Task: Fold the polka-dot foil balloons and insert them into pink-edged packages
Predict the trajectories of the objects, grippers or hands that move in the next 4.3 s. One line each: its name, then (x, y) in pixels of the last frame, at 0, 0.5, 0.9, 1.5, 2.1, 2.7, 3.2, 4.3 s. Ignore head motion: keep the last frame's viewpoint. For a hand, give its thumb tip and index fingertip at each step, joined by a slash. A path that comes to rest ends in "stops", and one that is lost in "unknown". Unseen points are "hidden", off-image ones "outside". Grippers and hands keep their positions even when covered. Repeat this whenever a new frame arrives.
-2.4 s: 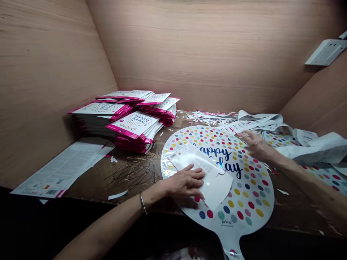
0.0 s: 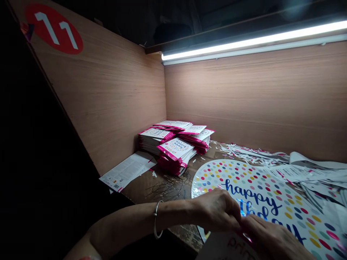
pink-edged balloon package: (228, 248) (230, 250) outside (231, 252) (228, 251) (201, 123) hidden (184, 124)
polka-dot happy birthday foil balloon: (256, 208) (256, 208) (256, 208) (256, 208) (256, 208) (256, 208) (256, 208) (262, 195)
left hand: (240, 231)/(240, 232) (240, 234)/(238, 231) (232, 224)/(229, 223) (226, 219)/(222, 219) (221, 219)/(219, 219) (183, 123)/(184, 126) unknown
right hand: (246, 237)/(240, 241) (258, 246)/(247, 241) (249, 237)/(246, 243) (238, 225)/(235, 235) (239, 227)/(235, 234) (250, 238)/(241, 227) outside (256, 213)/(269, 228)

